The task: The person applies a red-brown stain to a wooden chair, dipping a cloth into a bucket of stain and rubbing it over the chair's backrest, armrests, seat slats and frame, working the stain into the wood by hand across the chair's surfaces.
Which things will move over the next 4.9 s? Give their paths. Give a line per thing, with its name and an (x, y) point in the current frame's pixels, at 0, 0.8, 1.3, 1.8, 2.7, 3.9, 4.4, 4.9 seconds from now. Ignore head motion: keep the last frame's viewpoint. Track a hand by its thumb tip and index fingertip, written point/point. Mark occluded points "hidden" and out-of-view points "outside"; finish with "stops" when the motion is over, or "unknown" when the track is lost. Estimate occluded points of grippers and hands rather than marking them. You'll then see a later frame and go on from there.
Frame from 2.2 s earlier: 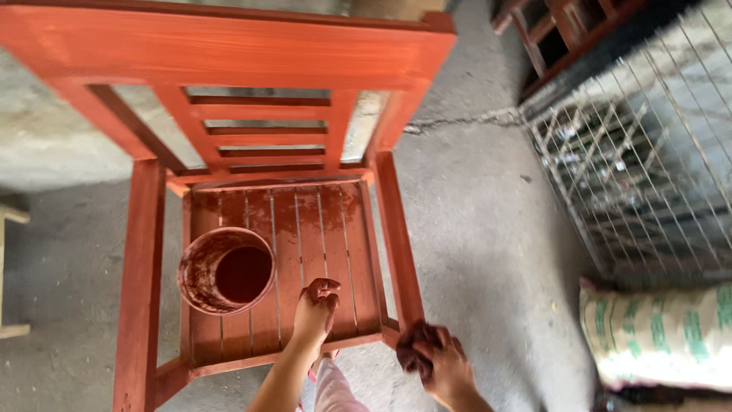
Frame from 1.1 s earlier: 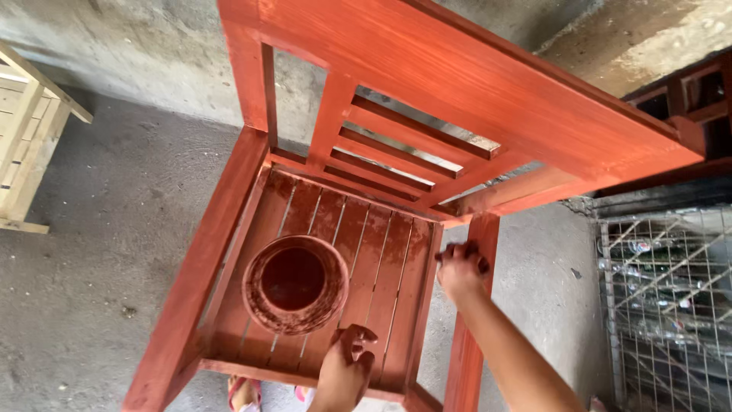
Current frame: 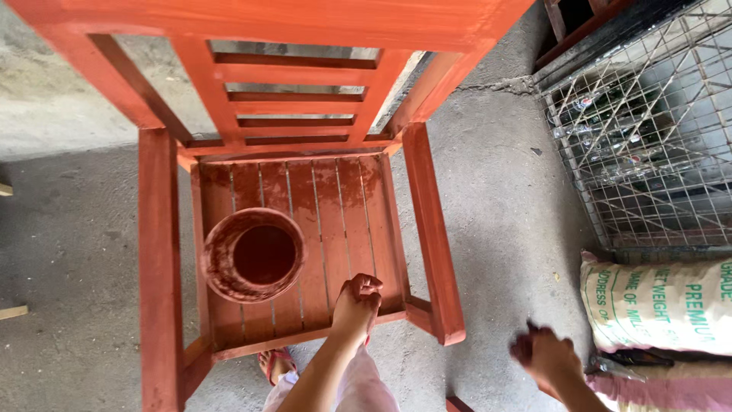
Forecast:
stain-soaked red-brown cloth: (530, 347) (437, 319) (511, 319) (440, 159) (446, 262) (496, 343) (433, 85) (441, 88)
left hand: (372, 295)/(376, 286) (338, 299)/(340, 291) (373, 279)/(374, 270) (382, 231)/(372, 212) (389, 258)/(391, 239) (364, 272)/(369, 254) (329, 226)/(327, 207) (348, 226)/(344, 208)
right hand: (515, 348)/(519, 347) (427, 345)/(430, 336) (499, 323)/(519, 312) (444, 149)/(448, 147) (447, 258)/(444, 257) (497, 328)/(502, 325) (422, 112)/(419, 87) (416, 106)/(409, 82)

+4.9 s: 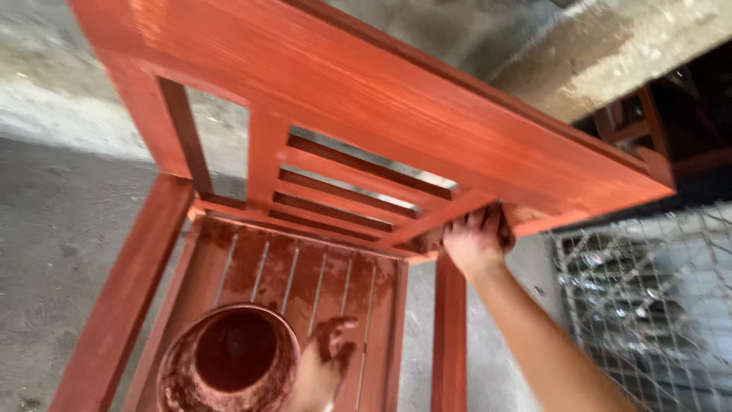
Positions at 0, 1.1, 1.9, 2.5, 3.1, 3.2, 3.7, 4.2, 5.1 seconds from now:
stain-soaked red-brown cloth: (486, 227) (386, 270) (417, 287) (353, 294) (250, 246) (243, 250) (255, 259) (244, 331) (211, 402)
plastic stain bucket: (230, 362) (234, 363) (355, 336) (398, 336) stops
left hand: (350, 345)/(352, 321) (238, 326)/(231, 301) (316, 333)/(312, 306) (322, 343)/(309, 321) (214, 350)/(206, 325) (219, 336)/(211, 306) (245, 247)/(252, 225) (218, 321)/(223, 322) (204, 401)/(198, 388)
right hand: (456, 234)/(454, 209) (380, 276)/(381, 267) (463, 319)/(441, 276) (397, 305)/(348, 254) (246, 276)/(248, 220) (232, 284)/(248, 229) (249, 274)/(257, 236) (228, 355)/(238, 316) outside/(210, 383)

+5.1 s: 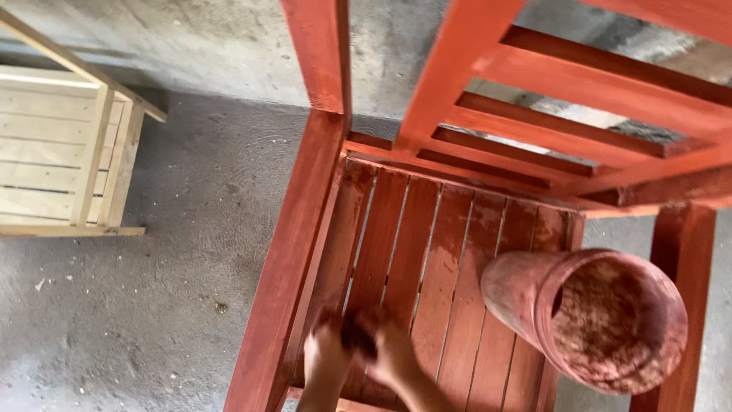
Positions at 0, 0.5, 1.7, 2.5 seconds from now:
stain-soaked red-brown cloth: (358, 335) (360, 181) (329, 364) hidden
left hand: (351, 332)/(345, 319) (342, 243)/(338, 224) (305, 322)/(301, 317) (316, 319)/(315, 309)
right hand: (353, 347)/(357, 319) (347, 206)/(344, 152) (330, 404)/(325, 364) (315, 189)/(312, 183)

